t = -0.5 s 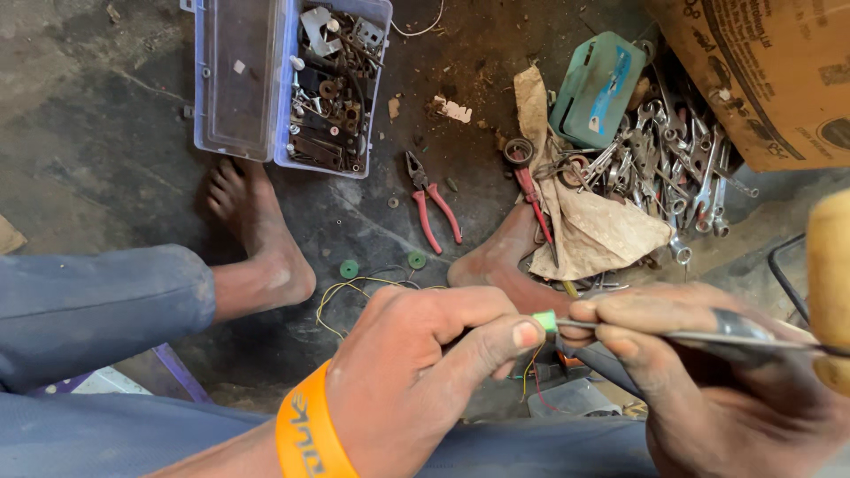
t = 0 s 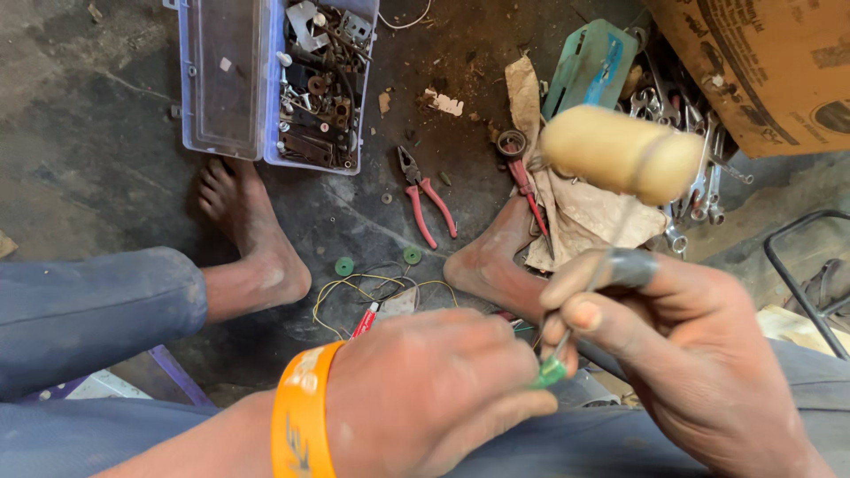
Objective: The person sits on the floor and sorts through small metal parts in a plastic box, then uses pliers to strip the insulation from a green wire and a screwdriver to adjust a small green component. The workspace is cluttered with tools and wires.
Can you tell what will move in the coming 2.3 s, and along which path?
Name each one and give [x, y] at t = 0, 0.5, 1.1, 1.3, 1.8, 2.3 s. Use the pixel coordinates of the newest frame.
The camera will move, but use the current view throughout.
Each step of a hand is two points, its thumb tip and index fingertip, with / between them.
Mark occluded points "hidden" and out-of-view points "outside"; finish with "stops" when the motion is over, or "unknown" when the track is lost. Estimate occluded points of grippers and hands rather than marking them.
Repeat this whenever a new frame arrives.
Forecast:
small green plastic component: [549, 372] [540, 383] [533, 385] stops
yellow float on a metal rod: [622, 158] [788, 129] [807, 225] [799, 226] stops
left hand: [548, 424]/[541, 380] [529, 407]/[533, 374] [533, 411]/[522, 375] [533, 413]/[528, 373] [533, 416]/[532, 386] [535, 419]/[528, 385]
right hand: [588, 321]/[562, 312] [683, 340]/[653, 318] [641, 388]/[639, 368] [636, 383]/[634, 362] [643, 384]/[642, 367] [641, 388]/[640, 371]

